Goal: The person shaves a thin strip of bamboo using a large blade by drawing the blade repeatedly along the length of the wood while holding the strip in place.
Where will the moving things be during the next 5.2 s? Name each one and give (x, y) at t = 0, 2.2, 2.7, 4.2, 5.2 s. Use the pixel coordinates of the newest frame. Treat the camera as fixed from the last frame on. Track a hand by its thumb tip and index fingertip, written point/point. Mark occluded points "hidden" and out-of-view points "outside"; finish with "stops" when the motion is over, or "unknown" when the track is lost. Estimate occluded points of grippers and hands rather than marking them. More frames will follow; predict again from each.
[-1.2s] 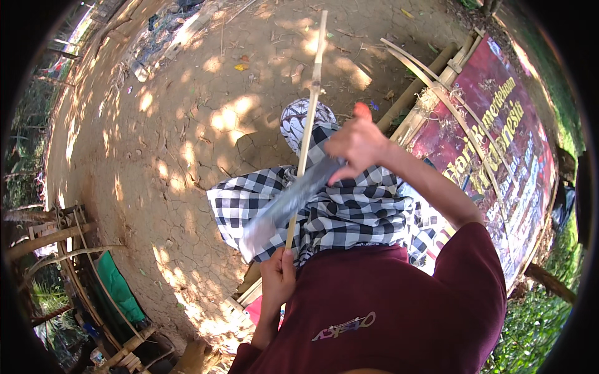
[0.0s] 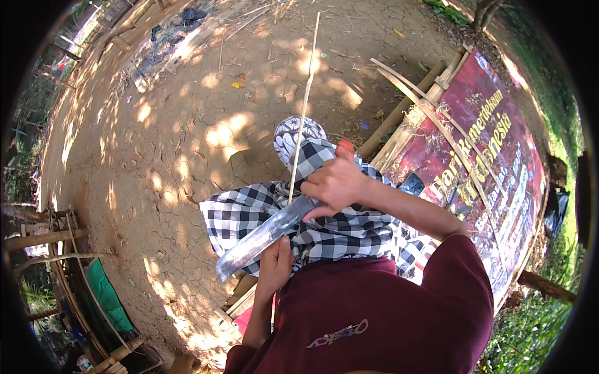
large steel blade with orange handle: (281, 223) (305, 193) (299, 216) (306, 201) (303, 206)
thin bamboo strip: (298, 154) (325, 182) (317, 196) (327, 190) (322, 222)
left hand: (284, 238)/(288, 257) (321, 207)/(326, 212) (307, 223)/(309, 230) (324, 207)/(326, 219) (303, 266)/(304, 284)
right hand: (309, 214)/(319, 184) (331, 211)/(347, 202) (322, 227)/(342, 211) (329, 215)/(347, 203) (328, 219)/(351, 207)

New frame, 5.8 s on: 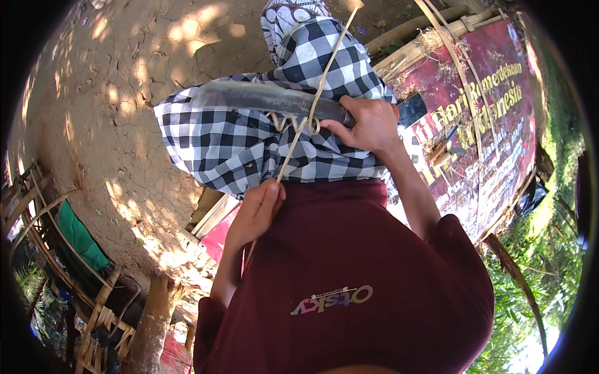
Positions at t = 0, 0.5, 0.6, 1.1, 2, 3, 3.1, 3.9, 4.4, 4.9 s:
large steel blade with orange handle: (288, 102) (284, 100) (283, 113) (285, 90) (322, 22) (320, 10) (324, 9) outside (316, 14) (282, 87)
thin bamboo strip: (304, 123) (310, 111) (309, 119) (304, 113) (314, 82) (309, 69) (313, 69) (238, 81) (226, 47) (306, 62)
left hand: (275, 182)/(278, 201) (307, 126)/(309, 129) (303, 135)/(303, 137) (289, 145)/(296, 165) (287, 144)/(285, 158) (279, 159)/(277, 171) (281, 157)/(278, 169) (233, 177)/(236, 189) (226, 125)/(236, 148) (283, 134)/(283, 147)
right hand: (321, 125)/(344, 108) (318, 125)/(343, 110) (314, 131)/(342, 117) (320, 115)/(342, 103) (350, 59)/(376, 61) (358, 56)/(369, 71) (359, 58)/(370, 74) (452, 12)/(445, 35) (349, 57)/(365, 67) (319, 114)/(342, 99)

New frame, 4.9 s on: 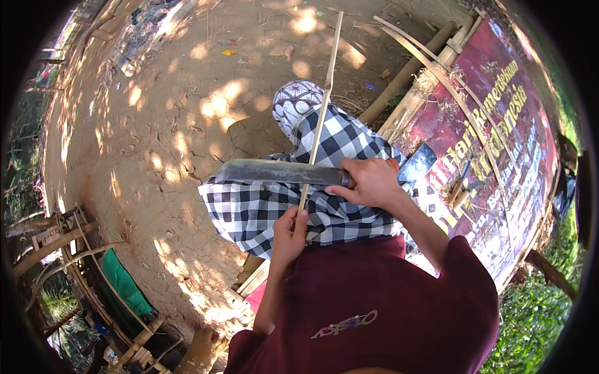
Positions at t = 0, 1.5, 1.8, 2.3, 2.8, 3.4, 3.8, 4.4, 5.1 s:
large steel blade with orange handle: (298, 173) (298, 168) (299, 186) (375, 66) (277, 202) (285, 188) (285, 224) (290, 206) (300, 156)
thin bamboo strip: (315, 145) (309, 146) (314, 155) (260, 175) (276, 182) (299, 172) (306, 185) (305, 179) (317, 179)
left hand: (305, 210)/(307, 220) (292, 206)/(302, 224) (294, 220)/(300, 236) (261, 213)/(270, 233) (276, 209)/(286, 228) (297, 224)/(300, 234) (303, 222)/(305, 230) (301, 229)/(300, 237) (309, 232)/(307, 242)
right hand: (330, 191)/(349, 174) (328, 188)/(345, 176) (329, 191)/(346, 169) (388, 99)/(392, 117) (310, 214)/(322, 195) (318, 200)/(331, 183) (316, 226)/(329, 201) (323, 198)/(341, 179) (331, 179)/(353, 163)

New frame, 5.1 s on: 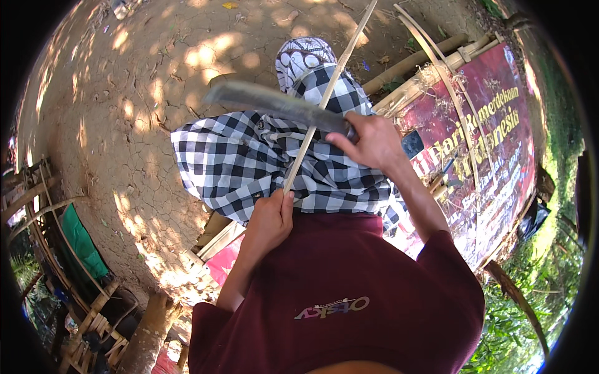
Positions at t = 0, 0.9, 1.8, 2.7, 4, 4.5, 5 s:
large steel blade with orange handle: (296, 110) (276, 154) (358, 72) (397, 42) (249, 189) (360, 59) (351, 72)
thin bamboo strip: (308, 138) (297, 134) (287, 138) (282, 141) (284, 152) (273, 151) (288, 144)
left hand: (291, 193)/(286, 205) (286, 178)/(286, 194) (281, 177)/(285, 189) (264, 202)/(269, 220) (280, 193)/(285, 186) (270, 200)/(273, 190) (285, 180)/(293, 159)
right hand: (327, 139)/(350, 129) (310, 175)/(328, 156) (374, 113)/(383, 116) (403, 73)/(407, 94) (285, 203)/(304, 180) (367, 88)/(380, 98) (356, 113)/(354, 128)

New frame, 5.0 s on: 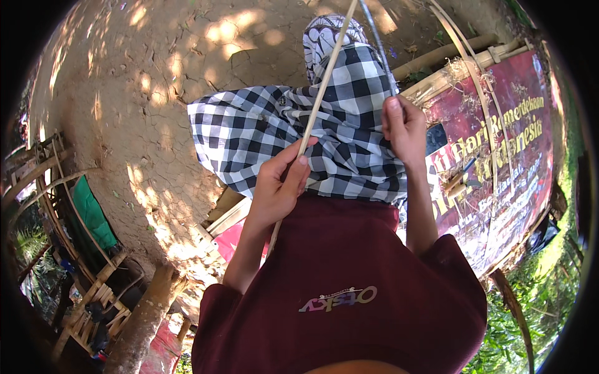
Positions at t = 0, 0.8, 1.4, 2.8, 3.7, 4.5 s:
large steel blade with orange handle: (382, 54) (283, 109) (341, 70) (318, 102) (416, 37) (323, 109)
thin bamboo strip: (311, 122) (311, 109) (316, 117) (314, 119) (324, 119) (358, 108)
left hand: (304, 159)/(315, 138) (296, 161)/(305, 171) (290, 175)/(297, 177) (283, 179)/(288, 184) (262, 191)/(265, 201) (341, 129)/(340, 146)
right hand: (384, 97)/(380, 113) (311, 141)/(335, 136) (364, 109)/(386, 118) (347, 121)/(374, 111) (417, 64)/(424, 84) (346, 132)/(371, 126)

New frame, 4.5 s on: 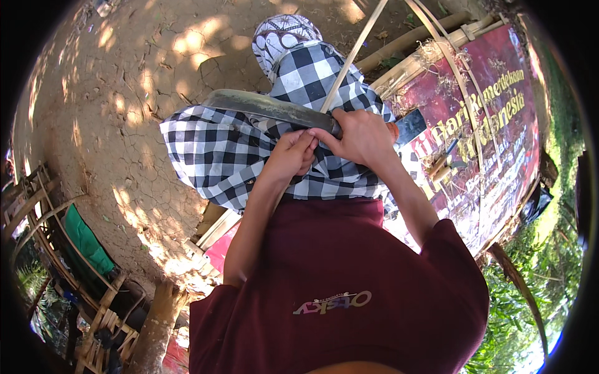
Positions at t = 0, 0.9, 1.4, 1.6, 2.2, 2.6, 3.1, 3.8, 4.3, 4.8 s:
large steel blade with orange handle: (290, 112) (284, 105) (282, 116) (279, 124) (278, 128) (288, 93) (284, 93) (292, 108) (299, 90) (367, 19)
thin bamboo strip: (326, 106) (313, 101) (309, 108) (303, 113) (287, 146) (285, 139) (307, 93) (293, 132) (291, 139) (292, 124)
left hand: (311, 129)/(312, 147) (309, 121)/(305, 133) (304, 128)/(299, 141) (299, 134)/(295, 147) (281, 160)/(283, 183) (270, 184)/(270, 207) (305, 105)/(297, 117) (272, 181)/(267, 203) (257, 217)/(256, 238) (257, 215)/(255, 237)
right hand: (316, 132)/(342, 122) (312, 128)/(335, 117) (306, 133)/(332, 120) (303, 139)/(330, 126) (305, 143)/(333, 127) (319, 121)/(342, 115) (315, 121)/(340, 116) (324, 125)/(349, 118) (327, 125)/(350, 118) (376, 57)/(393, 73)

